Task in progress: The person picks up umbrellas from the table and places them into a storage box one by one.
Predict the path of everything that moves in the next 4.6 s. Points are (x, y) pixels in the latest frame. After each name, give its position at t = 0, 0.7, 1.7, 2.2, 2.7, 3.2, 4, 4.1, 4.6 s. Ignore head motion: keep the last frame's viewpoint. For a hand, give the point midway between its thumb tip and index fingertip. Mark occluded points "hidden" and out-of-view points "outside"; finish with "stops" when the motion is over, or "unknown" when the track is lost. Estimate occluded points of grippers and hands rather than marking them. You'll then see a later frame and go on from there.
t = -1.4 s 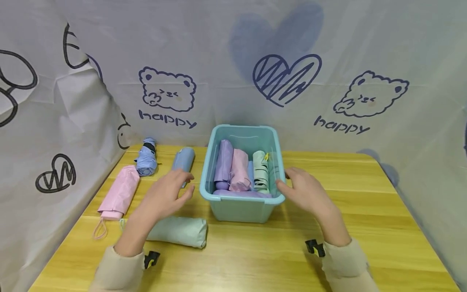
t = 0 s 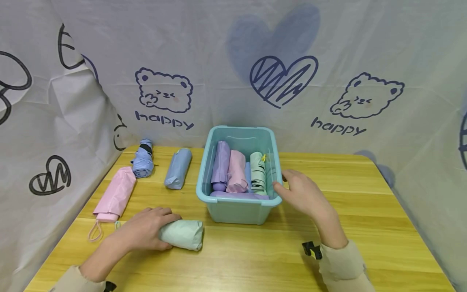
mint green folded umbrella in sleeve: (168, 232) (162, 217) (168, 174) (192, 161) (219, 157) (238, 152) (252, 158) (252, 159) (253, 166)
left hand: (178, 228) (170, 213) (176, 167) (200, 157) (226, 154) (242, 145) (255, 148) (255, 149) (254, 153)

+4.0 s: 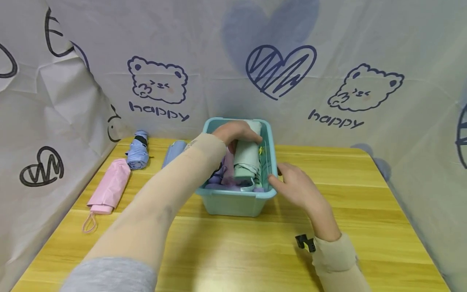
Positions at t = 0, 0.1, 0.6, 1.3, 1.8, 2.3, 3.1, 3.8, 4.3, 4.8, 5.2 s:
mint green folded umbrella in sleeve: (247, 152) (247, 152) (249, 159) stops
left hand: (251, 141) (251, 142) (250, 147) (247, 146) (253, 132) (241, 101) (177, 111) (172, 142) (177, 150) stops

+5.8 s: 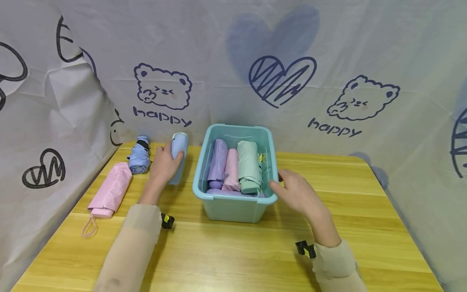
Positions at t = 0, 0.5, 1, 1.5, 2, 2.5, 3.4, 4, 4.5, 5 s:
blue folded umbrella in sleeve: (177, 158) (183, 147) (198, 140) (218, 134) (235, 133) (234, 149) (232, 162) stops
left hand: (178, 145) (183, 134) (199, 125) (221, 120) (237, 125) (236, 138) (235, 145) (235, 148) (237, 130) (213, 105)

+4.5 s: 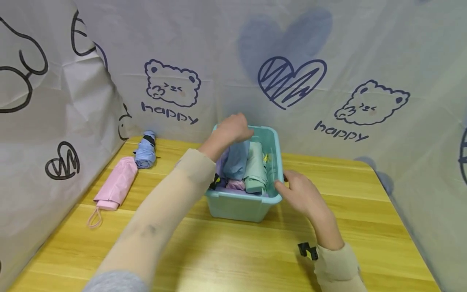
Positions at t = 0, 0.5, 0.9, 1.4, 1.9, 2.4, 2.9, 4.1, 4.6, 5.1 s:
blue folded umbrella with black strap: (147, 150) (147, 150) (147, 150) (147, 150) (147, 150) (148, 147) (149, 147) (155, 139) (163, 135) (185, 135)
left hand: (244, 129) (221, 104) (188, 107) (166, 125) (155, 141) (152, 146) (152, 146) (155, 138) (163, 137) (183, 136)

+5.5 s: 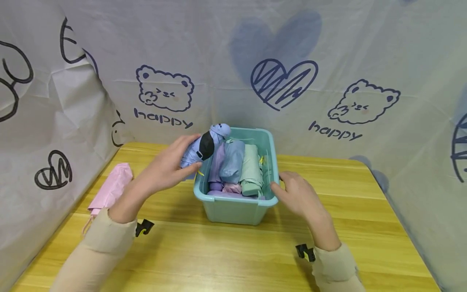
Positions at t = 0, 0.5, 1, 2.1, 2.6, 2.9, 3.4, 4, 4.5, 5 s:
blue folded umbrella with black strap: (204, 148) (231, 169) (238, 182) (236, 190) stops
left hand: (201, 149) (227, 168) (234, 179) (233, 189) (230, 182) (221, 167) (181, 143) (139, 153) (126, 177) (124, 179)

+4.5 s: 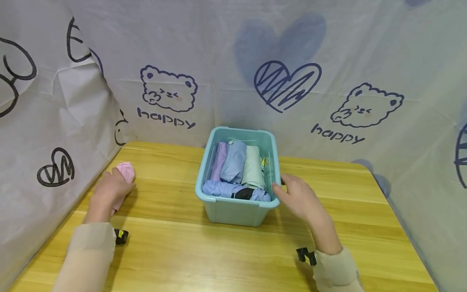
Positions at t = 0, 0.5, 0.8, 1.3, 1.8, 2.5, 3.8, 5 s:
pink folded umbrella with wrist loop: (117, 186) (118, 186) (119, 186) (125, 180) (136, 165) (163, 158) (239, 140) (257, 154)
left hand: (127, 176) (126, 178) (126, 178) (130, 166) (134, 151) (164, 145) (238, 132) (260, 153)

